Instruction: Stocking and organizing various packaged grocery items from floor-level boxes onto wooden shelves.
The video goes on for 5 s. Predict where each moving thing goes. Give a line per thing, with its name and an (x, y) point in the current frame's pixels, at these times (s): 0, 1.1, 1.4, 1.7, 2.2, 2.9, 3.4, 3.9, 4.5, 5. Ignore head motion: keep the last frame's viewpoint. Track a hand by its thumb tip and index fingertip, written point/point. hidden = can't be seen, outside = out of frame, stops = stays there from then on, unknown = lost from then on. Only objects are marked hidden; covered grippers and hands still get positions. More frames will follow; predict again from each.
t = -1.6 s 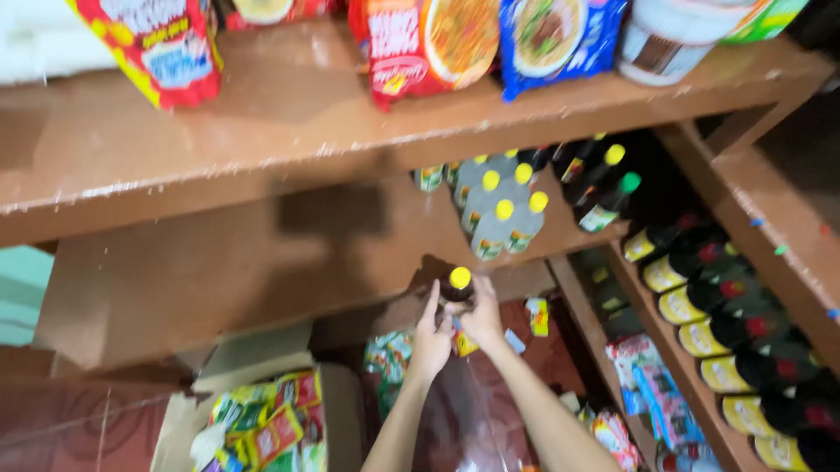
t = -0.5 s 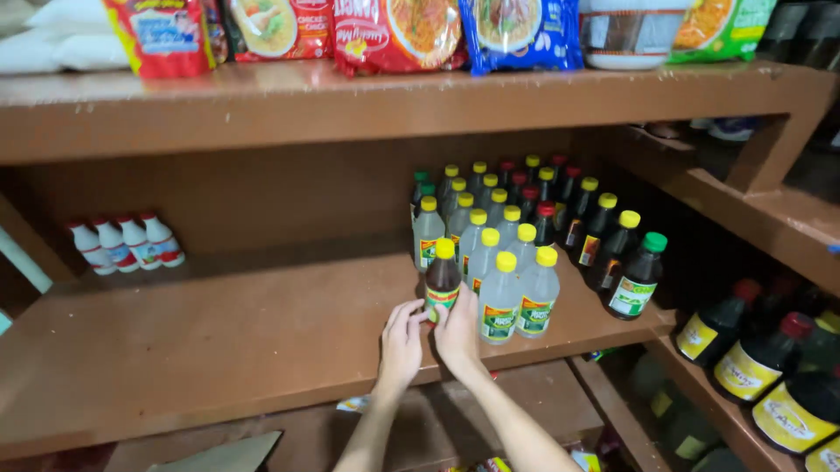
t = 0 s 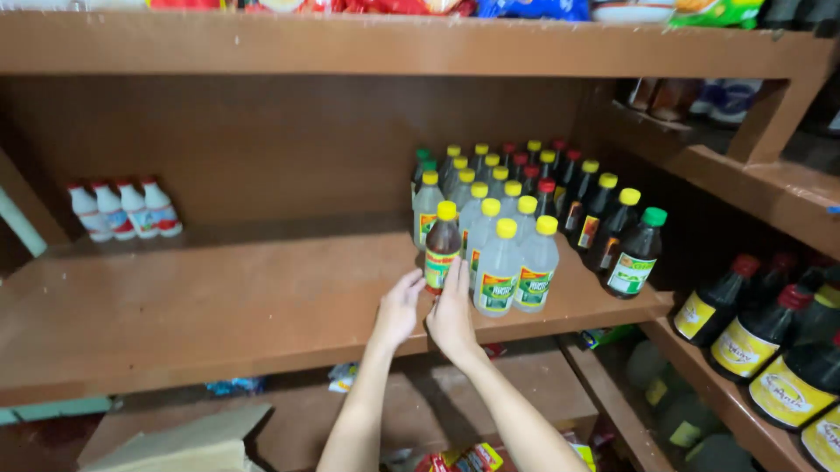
brown sauce bottle with yellow cap: (442, 252) (433, 231) (430, 227) (427, 227) (414, 226) stops
left hand: (416, 287)/(418, 271) (402, 287)/(408, 273) (403, 285)/(409, 273) (404, 279)/(408, 269) (401, 290)/(402, 263) outside outside outside outside outside
right hand: (443, 300)/(460, 261) (424, 272)/(415, 237) (415, 272)/(412, 240) (428, 270)/(416, 254) (394, 300)/(395, 288) (395, 411)/(383, 391) outside outside outside outside

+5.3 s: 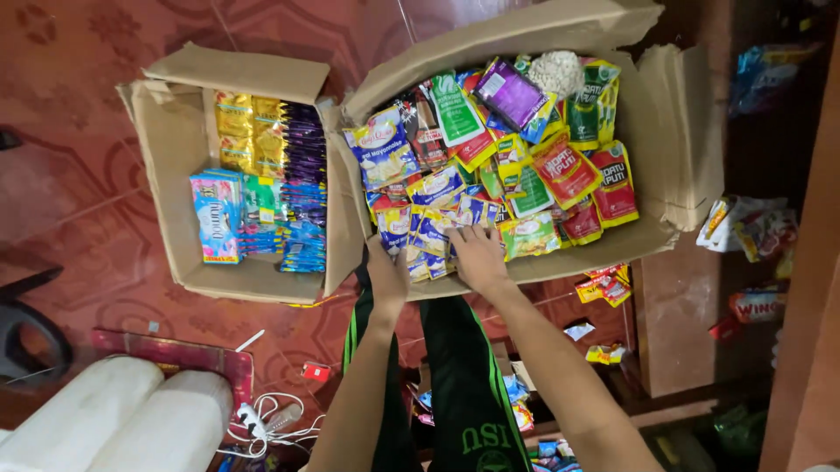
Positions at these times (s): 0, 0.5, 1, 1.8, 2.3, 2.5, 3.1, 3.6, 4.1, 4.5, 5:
red and yellow Datu Puti budget pack pouch: (564, 170) (564, 170) (539, 186) (463, 277) (484, 392) (503, 459) (525, 430) (532, 471) outside outside outside
strip of blue and white mayonnaise sachets: (433, 229) (428, 236) (429, 240) (432, 186) stops
left hand: (406, 249)/(385, 232) (398, 249)/(381, 229) (408, 257)/(400, 238) (451, 232)/(470, 225) (505, 367)/(525, 344) (531, 455)/(547, 422) (564, 436)/(567, 399) outside/(587, 442) outside outside outside
right hand: (458, 262)/(450, 225) (495, 212)/(524, 188) (521, 206)/(550, 182) (456, 322)/(488, 279) (468, 458)/(478, 425) outside outside outside outside outside outside

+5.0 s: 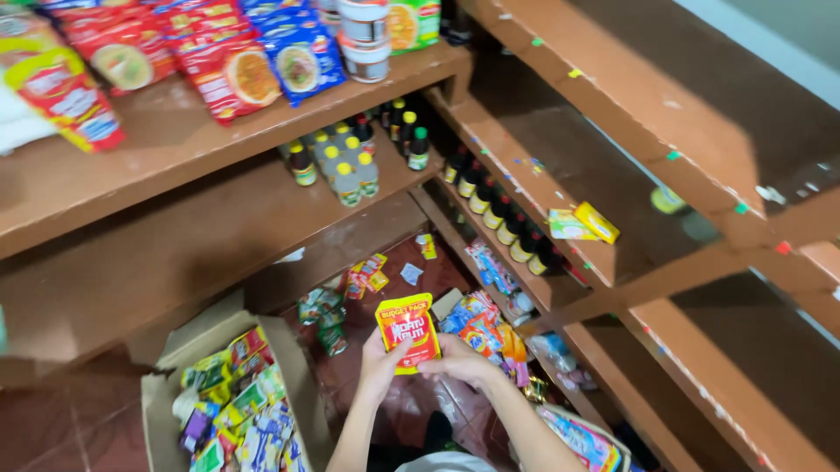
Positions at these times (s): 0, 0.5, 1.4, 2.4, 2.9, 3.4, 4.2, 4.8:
red and yellow Datu Puti budget pack pouch: (409, 333) (335, 336) (128, 181) outside outside outside outside outside
left hand: (409, 338)/(404, 323) (312, 334)/(333, 326) (133, 197)/(137, 185) outside outside (51, 103)/outside (55, 107)/outside (13, 123)/outside
right hand: (418, 367)/(415, 354) (347, 353)/(338, 334) (187, 162)/(173, 170) (36, 65)/(36, 59) (50, 40)/(18, 15) outside outside outside

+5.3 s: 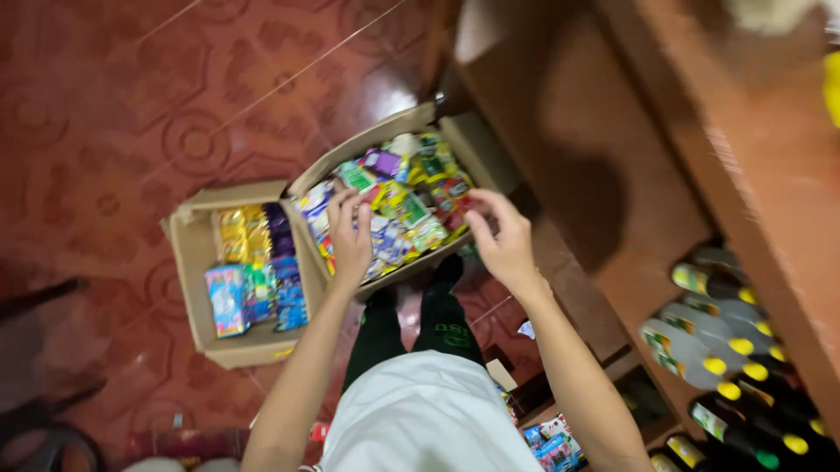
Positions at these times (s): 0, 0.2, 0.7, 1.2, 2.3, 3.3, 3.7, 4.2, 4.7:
large cardboard box of condiment sachets: (391, 203) (391, 203) (391, 203) (391, 203) (391, 203) (384, 213) (393, 215) (398, 219) (414, 263)
left hand: (366, 206)/(366, 195) (328, 242)/(329, 237) (340, 275)/(339, 275) (354, 263)/(351, 259) (365, 270)/(362, 266) (332, 276)/(314, 274) (329, 282)/(328, 282) (333, 287)/(333, 291) (348, 328)/(345, 332)
right hand: (474, 212)/(478, 192) (395, 243)/(394, 226) (393, 281)/(395, 273) (434, 218)/(442, 207) (433, 246)/(437, 238) (471, 227)/(504, 221) (471, 230)/(477, 234) (487, 240)/(487, 248) (499, 297)/(503, 302)

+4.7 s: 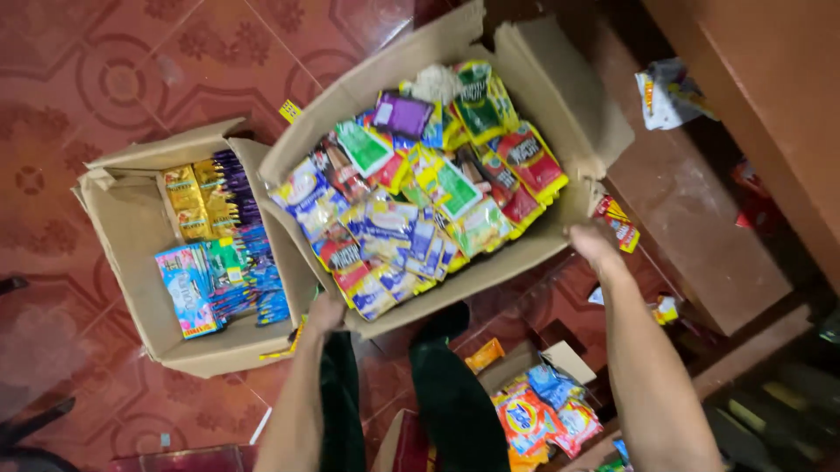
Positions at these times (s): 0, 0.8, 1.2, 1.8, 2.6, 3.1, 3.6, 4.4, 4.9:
red Datu Puti soy sauce pouch with black label: (530, 160) (530, 160) (530, 160) (530, 160) (530, 160) (530, 160) (530, 160) (564, 179) (551, 175)
large cardboard box of condiment sachets: (427, 187) (469, 214) stops
left hand: (343, 296)/(341, 302) (324, 316)/(329, 305) (193, 202)/(204, 187) (269, 148)/(303, 126) (336, 22)/(386, 46) (378, 98)/(426, 123) (470, 156)/(494, 156) (508, 171)/(528, 163) (551, 138)/(530, 171)
right hand: (566, 228)/(572, 235) (536, 373)/(536, 383) (463, 426)/(450, 439) (459, 296)/(444, 280) (356, 112)/(356, 113) (411, 134)/(414, 138) (484, 184)/(479, 187) (557, 182)/(571, 212) (516, 190)/(523, 209)

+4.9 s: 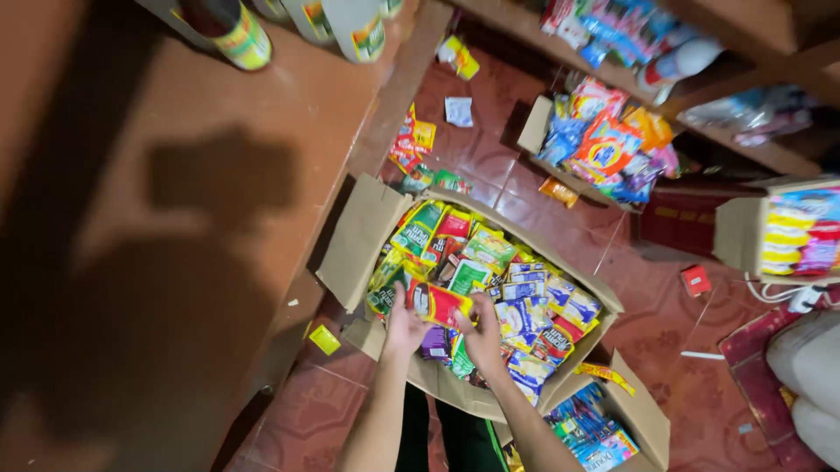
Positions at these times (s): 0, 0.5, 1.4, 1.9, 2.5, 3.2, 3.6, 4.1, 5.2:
red Datu Puti soy sauce pouch with black label: (437, 303) (440, 388) hidden hidden hidden hidden hidden hidden hidden
left hand: (397, 284)/(426, 282) (399, 367)/(405, 351) unknown
right hand: (456, 313)/(467, 299) (460, 425)/(464, 362) unknown

